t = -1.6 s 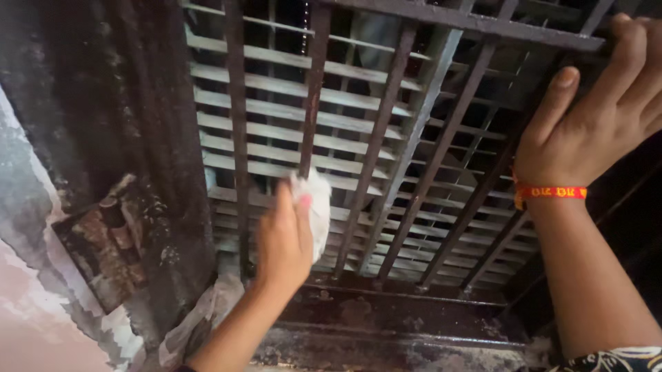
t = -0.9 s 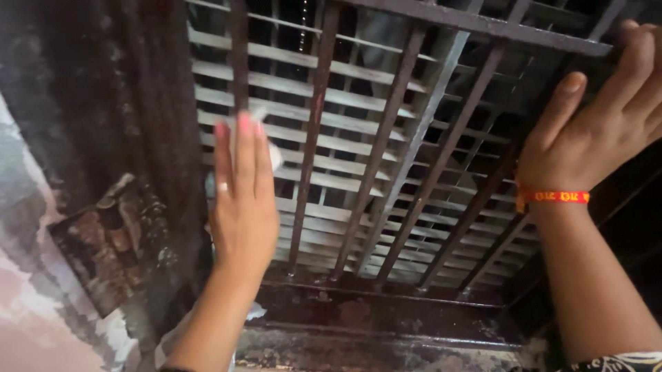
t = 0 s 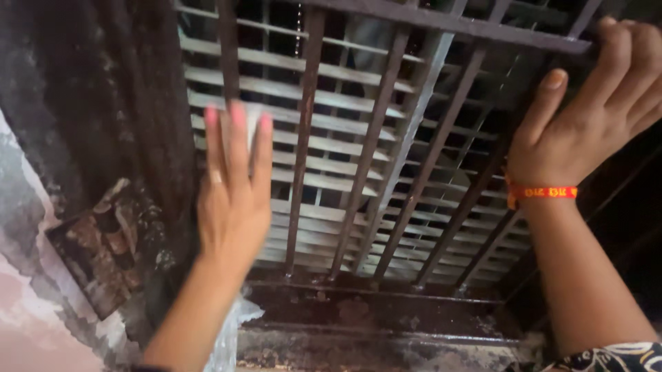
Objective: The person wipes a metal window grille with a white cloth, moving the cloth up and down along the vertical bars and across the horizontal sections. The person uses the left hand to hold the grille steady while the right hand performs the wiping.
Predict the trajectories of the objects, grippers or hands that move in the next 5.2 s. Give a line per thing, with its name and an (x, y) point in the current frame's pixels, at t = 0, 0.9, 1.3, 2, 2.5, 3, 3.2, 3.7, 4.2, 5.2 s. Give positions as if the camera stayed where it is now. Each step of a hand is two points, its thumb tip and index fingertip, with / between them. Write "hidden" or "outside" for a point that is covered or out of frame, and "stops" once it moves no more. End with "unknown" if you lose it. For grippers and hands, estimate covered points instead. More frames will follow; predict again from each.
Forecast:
white cloth: (248, 126) (226, 56) (239, 190) (244, 238) (394, 158) (458, 102) (420, 198) (430, 113) (476, 202) (539, 84)
left hand: (236, 170)/(261, 115) (234, 121)/(239, 67) (241, 224)/(249, 173) (245, 256)/(220, 215) (391, 185)/(389, 109) (311, 91)/(356, 7) (300, 103)/(349, 33) (297, 98)/(348, 29) (297, 105)/(348, 28) (298, 105)/(346, 30)
right hand: (561, 81)/(603, 34) (556, 79)/(601, 32) (560, 84)/(601, 35) (561, 83)/(603, 30) (353, 227)/(389, 182) (424, 159)/(442, 111) (395, 236)/(412, 196) (435, 121)/(452, 99) (473, 232)/(493, 205) (503, 133)/(504, 75)

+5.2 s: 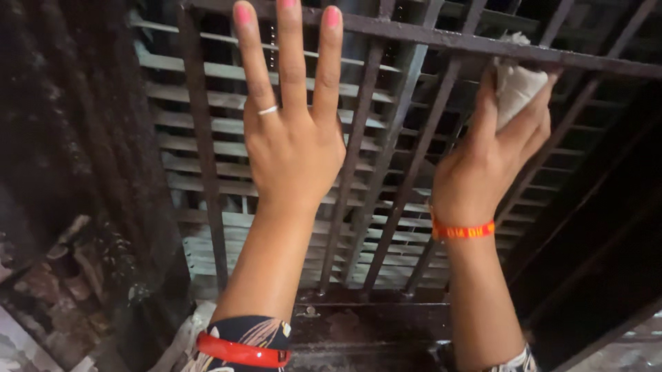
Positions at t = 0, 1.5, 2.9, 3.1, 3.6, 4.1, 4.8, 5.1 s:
white cloth: (517, 88) (426, 120) (392, 137) (352, 163) (456, 106) (391, 242) (380, 247) (429, 104)
left hand: (273, 119)/(318, 39) (278, 110)/(324, 31) (319, 97)/(327, 43) (321, 96)/(326, 57) (324, 99)/(329, 79) (319, 100)/(323, 82) (315, 103)/(328, 93) (315, 110)/(328, 99)
right hand: (484, 137)/(483, 79) (426, 149)/(442, 81) (394, 173)/(376, 128) (350, 174)/(344, 142) (433, 128)/(424, 101) (379, 249)/(377, 224) (391, 266)/(377, 216) (421, 142)/(432, 68)

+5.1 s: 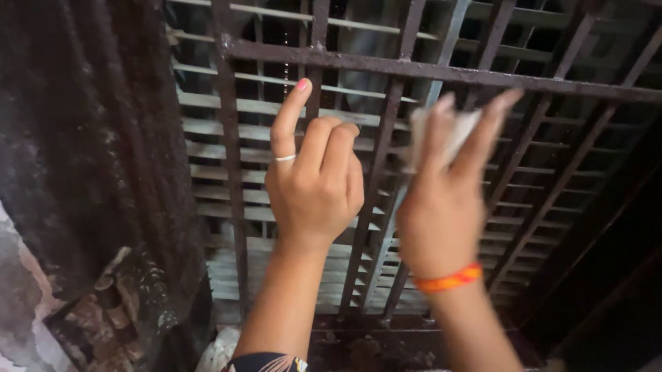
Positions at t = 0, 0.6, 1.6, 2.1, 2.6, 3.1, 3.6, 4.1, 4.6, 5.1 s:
white cloth: (447, 132) (523, 154) (441, 151) (420, 62) (374, 272) (400, 143) (368, 63) (404, 133) (354, 254) (431, 171)
left hand: (339, 142)/(352, 131) (338, 144)/(350, 133) (339, 147)/(349, 134) (336, 149)/(348, 121) (336, 136)/(344, 104) (362, 158)/(341, 109) (337, 165)/(304, 109) (355, 153)/(326, 105) (349, 142)/(346, 117) (343, 143)/(348, 119)
right hand: (440, 167)/(450, 101) (499, 186)/(528, 142) (428, 169)/(418, 148) (413, 109)/(413, 45) (380, 313)/(359, 270) (361, 211)/(354, 188) (328, 129)/(306, 87) (427, 202)/(397, 180) (356, 278)/(346, 265) (417, 176)/(425, 169)

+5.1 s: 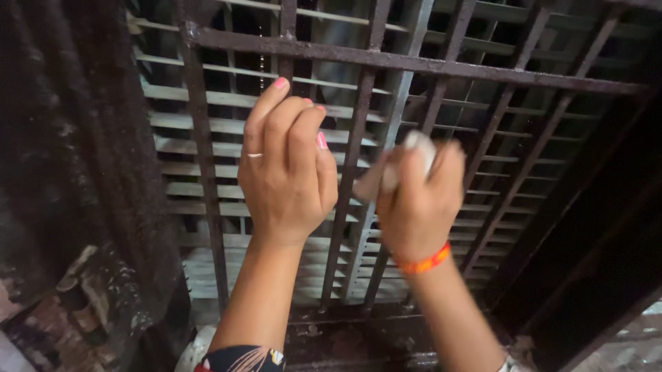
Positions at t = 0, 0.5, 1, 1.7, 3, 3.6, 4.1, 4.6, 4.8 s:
white cloth: (403, 160) (421, 105) (373, 256) (364, 266) (445, 225) (472, 178) (528, 136) (427, 263) (506, 166)
left hand: (316, 132)/(320, 108) (313, 132)/(318, 109) (309, 132)/(316, 112) (313, 134)/(320, 114) (312, 135)/(321, 119) (312, 134)/(322, 124) stops
right hand: (390, 165)/(398, 158) (408, 119)/(468, 85) (386, 244)/(410, 226) (380, 267)/(395, 244) (425, 235)/(457, 224) (451, 195)/(480, 163) (496, 173)/(527, 146) (414, 283)/(436, 261) (478, 189)/(517, 184)

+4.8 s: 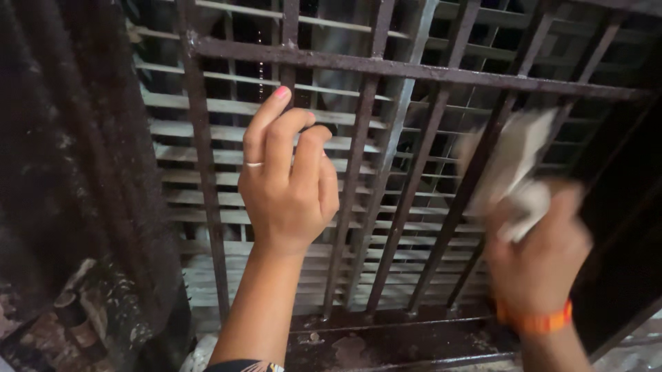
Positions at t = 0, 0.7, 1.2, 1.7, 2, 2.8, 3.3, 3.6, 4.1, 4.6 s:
white cloth: (512, 174) (440, 276) (441, 243) (451, 143) (412, 221) (376, 266) (357, 123) (334, 260) (356, 172) (370, 162)
left hand: (315, 145)/(326, 136) (318, 146)/(328, 135) (315, 144)/(325, 136) (315, 144)/(325, 134) (318, 146)/(326, 136) (333, 146)/(336, 127) (335, 160)/(323, 124) (344, 165)/(326, 133) (367, 171)/(331, 124) (357, 181)/(318, 121)
right hand: (483, 196)/(523, 191) (446, 298)/(461, 261) (427, 253)/(447, 249) (409, 152)/(442, 147) (383, 230)/(413, 226) (375, 283)/(380, 253) (339, 158)/(359, 112) (336, 291)/(332, 253) (324, 231)/(352, 172) (350, 225)/(373, 154)

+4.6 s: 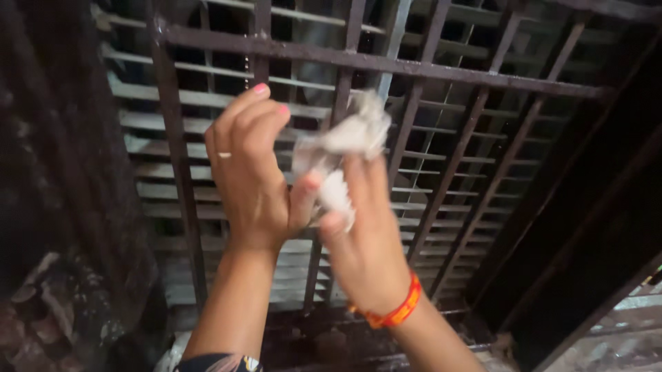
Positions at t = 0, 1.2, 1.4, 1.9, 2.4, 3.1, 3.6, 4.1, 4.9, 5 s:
white cloth: (341, 155) (328, 207) (327, 182) (344, 186) (354, 116) (347, 113) (313, 248) (330, 186) (274, 189) (276, 234)
left hand: (324, 173)/(288, 114) (312, 235)/(304, 222) (374, 220)/(313, 211) (352, 186)/(324, 158) (353, 125)/(324, 89) (342, 169)/(306, 118) (304, 300)/(310, 238) (334, 227)/(332, 196) (270, 235)/(274, 205) (261, 279)/(271, 245)
right hand: (320, 217)/(346, 149) (461, 106)/(498, 46) (463, 114)/(497, 51) (463, 117)/(491, 54) (464, 118)/(489, 55) (459, 118)/(481, 59) stops

